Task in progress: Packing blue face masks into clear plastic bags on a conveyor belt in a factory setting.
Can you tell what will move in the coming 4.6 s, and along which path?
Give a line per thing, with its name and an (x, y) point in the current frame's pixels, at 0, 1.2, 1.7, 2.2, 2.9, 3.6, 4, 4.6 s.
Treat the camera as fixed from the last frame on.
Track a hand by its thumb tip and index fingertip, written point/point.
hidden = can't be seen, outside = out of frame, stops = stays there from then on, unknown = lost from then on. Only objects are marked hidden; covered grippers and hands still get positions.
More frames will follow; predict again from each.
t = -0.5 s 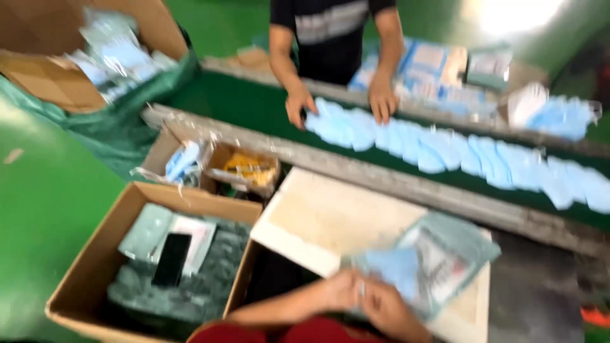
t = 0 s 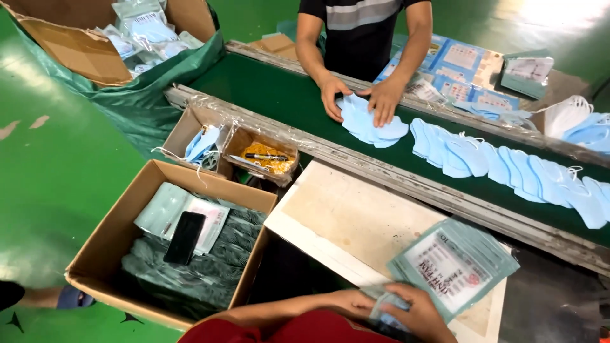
clear plastic bag filled with blue masks: (391, 309) (252, 79) hidden hidden hidden hidden hidden hidden
stack of blue face masks: (453, 152) (453, 152) (453, 152) (447, 142) (354, 225) (354, 251) (378, 249) (401, 336)
clear plastic bag with printed label: (450, 267) (450, 267) (450, 267) (450, 267) (450, 267) (450, 267) (450, 267) (470, 265)
left hand: (371, 315)/(381, 313) (242, 134)/(250, 145) (422, 157)/(409, 140) (448, 150)/(435, 126) (358, 240)/(353, 203) (360, 244)/(362, 229) (372, 265)/(371, 222) (393, 309)/(418, 297)
right hand: (381, 314)/(380, 296) (442, 249)/(434, 245) (471, 162)/(498, 155) (470, 155)/(496, 147) (357, 232)/(366, 206) (366, 257)/(374, 240) (371, 264)/(371, 251) (440, 293)/(443, 291)

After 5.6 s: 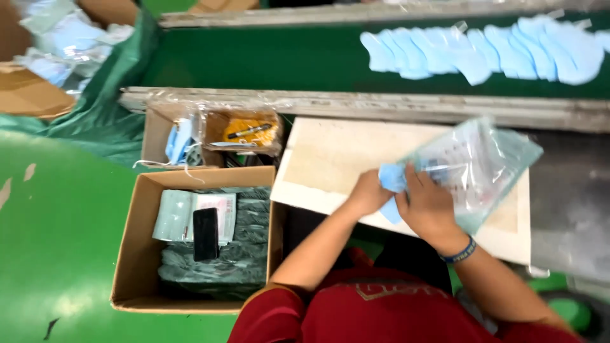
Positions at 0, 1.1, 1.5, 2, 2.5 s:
stack of blue face masks: (398, 181) (415, 246) (398, 245) (411, 244) (401, 245)
clear plastic bag with printed label: (469, 171) (416, 242) (396, 239) (410, 239) (401, 239)
left hand: (399, 187)/(397, 180) (397, 244)/(404, 238) (388, 231)/(383, 212) (383, 239)/(380, 231) (389, 234)/(384, 228)
right hand: (406, 188)/(411, 164) (404, 233)/(402, 221) (397, 221)/(395, 217) (423, 219)/(418, 219) (409, 225)/(406, 221)

